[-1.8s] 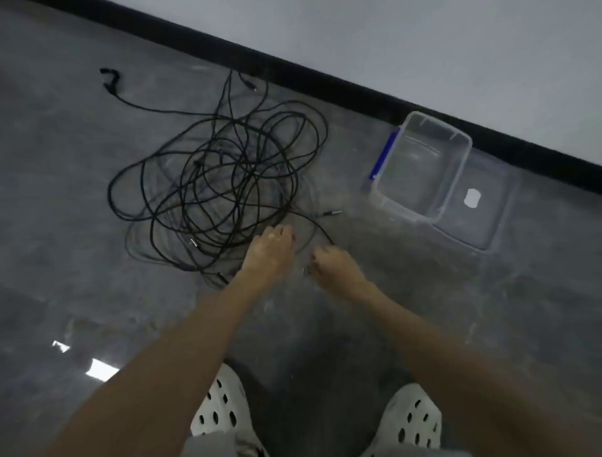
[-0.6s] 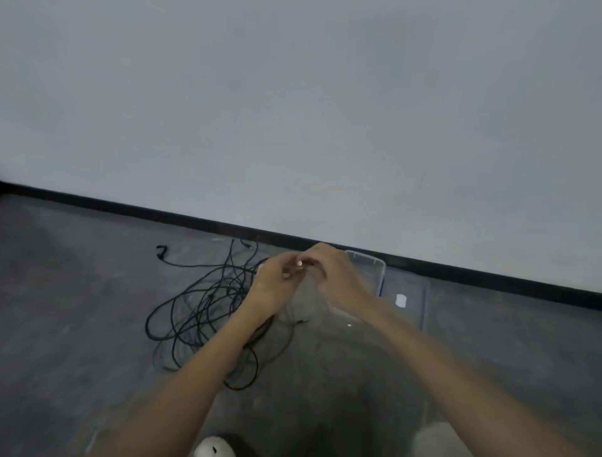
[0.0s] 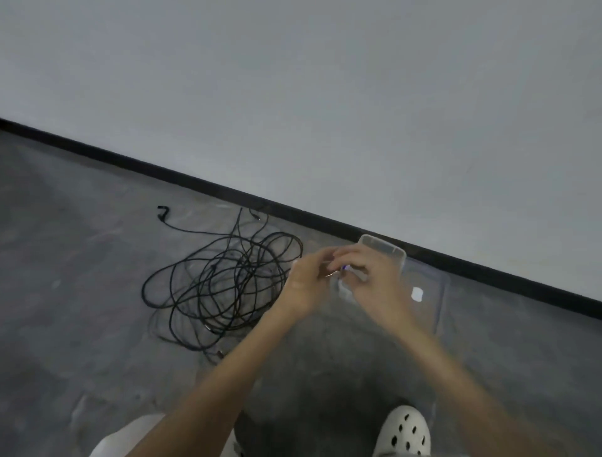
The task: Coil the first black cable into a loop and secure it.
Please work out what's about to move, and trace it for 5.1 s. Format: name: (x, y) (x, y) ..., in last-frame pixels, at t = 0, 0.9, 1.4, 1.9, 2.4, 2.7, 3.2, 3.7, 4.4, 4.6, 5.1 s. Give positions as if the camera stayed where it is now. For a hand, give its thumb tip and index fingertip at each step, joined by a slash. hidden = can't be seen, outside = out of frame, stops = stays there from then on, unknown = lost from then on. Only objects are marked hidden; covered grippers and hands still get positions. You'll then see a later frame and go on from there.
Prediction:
black cable with silver plugs: (333, 273) (343, 251) (343, 238) (338, 253) (335, 258) (336, 259) (327, 264) (338, 265) (353, 260) (344, 243) (316, 247)
left hand: (328, 272)/(342, 257) (350, 261)/(358, 276) (355, 247)/(367, 248) (326, 218)/(334, 200) (329, 239)/(339, 241) (335, 246)/(348, 234) (334, 237)/(346, 214) (341, 257)/(350, 273) (372, 266)/(388, 285) (364, 237)/(392, 246) (323, 204)/(343, 195)
right hand: (344, 273)/(327, 268) (352, 257)/(339, 249) (331, 269)/(326, 271) (328, 270)/(328, 282) (334, 259)/(330, 273) (345, 251)/(330, 256) (344, 263)/(331, 273) (350, 265)/(343, 273) (346, 242)/(340, 257) (336, 258)/(331, 254) (318, 280)/(307, 280)

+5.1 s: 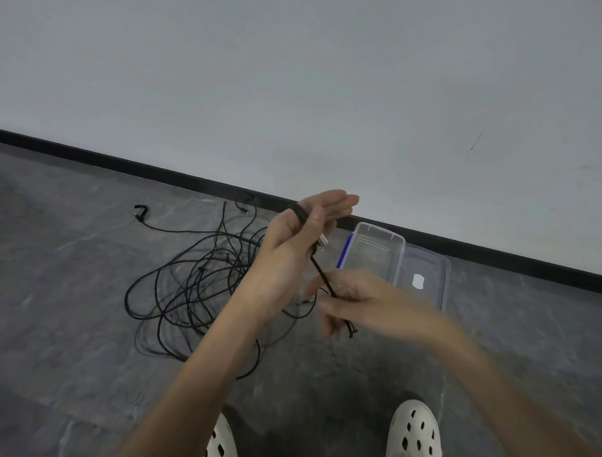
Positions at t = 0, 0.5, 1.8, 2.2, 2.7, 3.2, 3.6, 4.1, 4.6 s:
black cable with silver plugs: (315, 259) (328, 242) (332, 237) (318, 248) (313, 224) (347, 278) (372, 290) (336, 255) (309, 234)
left hand: (320, 209)/(345, 196) (340, 246)/(355, 251) (359, 228)/(387, 233) (318, 200)/(350, 193) (334, 218)/(343, 209) (362, 236)/(373, 307) (395, 287)/(410, 320) (352, 221)/(385, 229) (304, 196)/(336, 198)
right hand: (319, 298)/(306, 297) (349, 284)/(336, 294) (329, 253)/(326, 272) (317, 284)/(294, 269) (330, 315)/(324, 313) (363, 270)/(352, 292) (381, 249)/(369, 252) (339, 263)/(328, 271) (318, 297)/(314, 303)

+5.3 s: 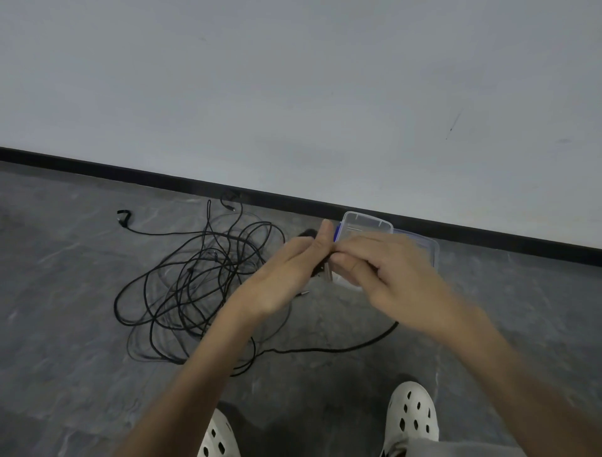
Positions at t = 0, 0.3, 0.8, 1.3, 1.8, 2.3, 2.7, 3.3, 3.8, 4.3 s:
black cable with silver plugs: (318, 264) (337, 291) (331, 274) (294, 225) (284, 223) (289, 233) (282, 226) (338, 279) (341, 280) (310, 243)
left hand: (330, 219)/(347, 279) (356, 250)/(386, 292) (343, 226)/(376, 282) (272, 184)/(324, 193) (269, 185)/(306, 187) (286, 194)/(319, 208) (262, 187)/(301, 194) (346, 226)/(365, 287) (363, 255)/(372, 290) (311, 200)/(338, 212)
right hand: (334, 251)/(327, 261) (346, 240)/(340, 234) (332, 239)/(322, 266) (308, 280)/(291, 290) (307, 284)/(297, 287) (324, 248)/(308, 272) (324, 279)/(319, 305) (349, 252)/(358, 287) (355, 222)/(337, 233) (316, 238)/(313, 265)

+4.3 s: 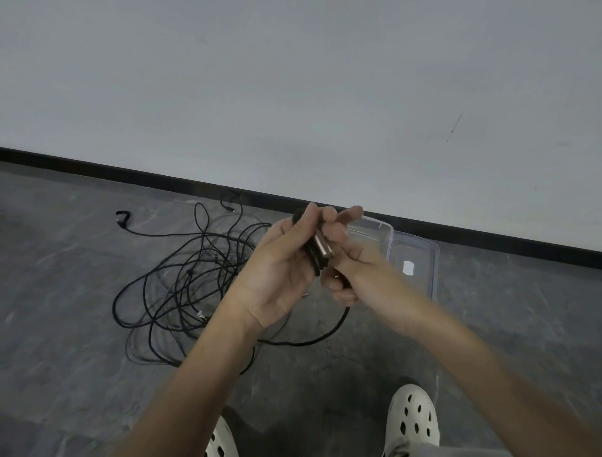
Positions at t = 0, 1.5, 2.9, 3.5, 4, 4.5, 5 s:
black cable with silver plugs: (313, 247) (282, 225) (282, 212) (336, 268) (319, 252) (291, 221) (245, 196)
left hand: (315, 203)/(342, 216) (270, 183)/(301, 201) (306, 214)/(319, 201) (358, 266)/(360, 308) (324, 211)/(350, 246) (287, 194)/(306, 178) (268, 188)/(287, 171)
right hand: (319, 241)/(316, 269) (357, 218)/(342, 227) (318, 292)/(311, 300) (353, 241)/(345, 255) (330, 240)/(317, 259) (290, 305)/(292, 308) (315, 262)/(296, 270)

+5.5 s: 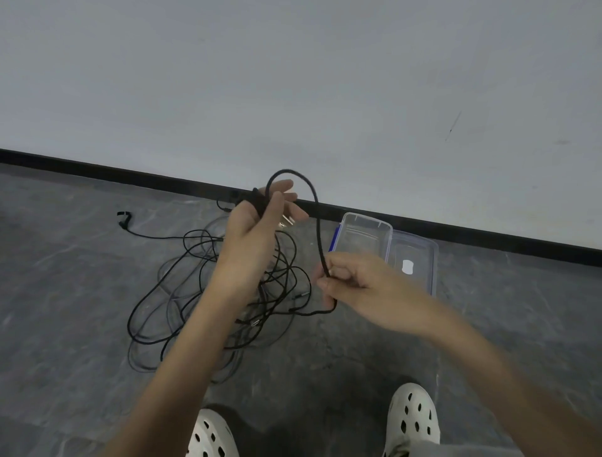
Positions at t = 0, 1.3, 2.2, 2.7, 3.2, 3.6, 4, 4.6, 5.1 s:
black cable with silver plugs: (259, 203) (268, 228) (333, 268) (304, 235) (326, 250) (335, 267) (314, 235) (248, 203) (320, 267)
left hand: (278, 192)/(307, 210) (282, 203)/(304, 227) (360, 267)/(377, 286) (331, 222)/(330, 263) (350, 262)/(365, 268) (364, 288)/(380, 282) (345, 245)/(372, 226) (271, 193)/(286, 187) (330, 219)/(347, 282)
right hand: (320, 278)/(312, 288) (350, 231)/(350, 245) (387, 196)/(379, 212) (323, 252)/(323, 237) (358, 212)/(346, 208) (342, 225)/(339, 223) (324, 254)/(313, 249) (300, 283)/(287, 279) (333, 256)/(322, 272)

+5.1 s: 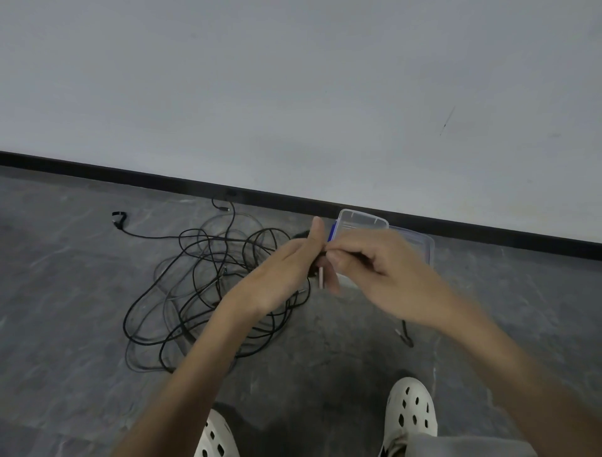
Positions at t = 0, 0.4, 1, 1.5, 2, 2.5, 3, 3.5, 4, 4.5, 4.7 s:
black cable with silver plugs: (315, 262) (337, 278) (303, 234) (274, 219) (330, 253) (334, 271) (295, 227) (278, 212) (309, 239) (338, 279) (327, 258)
left hand: (324, 214)/(342, 276) (349, 241)/(372, 282) (293, 189)/(337, 209) (280, 184)/(312, 192) (351, 247)/(353, 296) (353, 252)/(369, 282) (294, 194)/(327, 190) (302, 208)/(322, 209) (331, 230)/(335, 267) (360, 248)/(375, 288) (347, 233)/(355, 270)
right hand: (328, 251)/(317, 267) (344, 227)/(336, 226) (302, 276)/(295, 287) (306, 290)/(292, 291) (347, 235)/(337, 238) (347, 225)/(336, 225) (305, 272)/(291, 270) (323, 271)/(307, 280) (339, 257)/(328, 273) (351, 235)/(345, 236) (352, 234)/(338, 235)

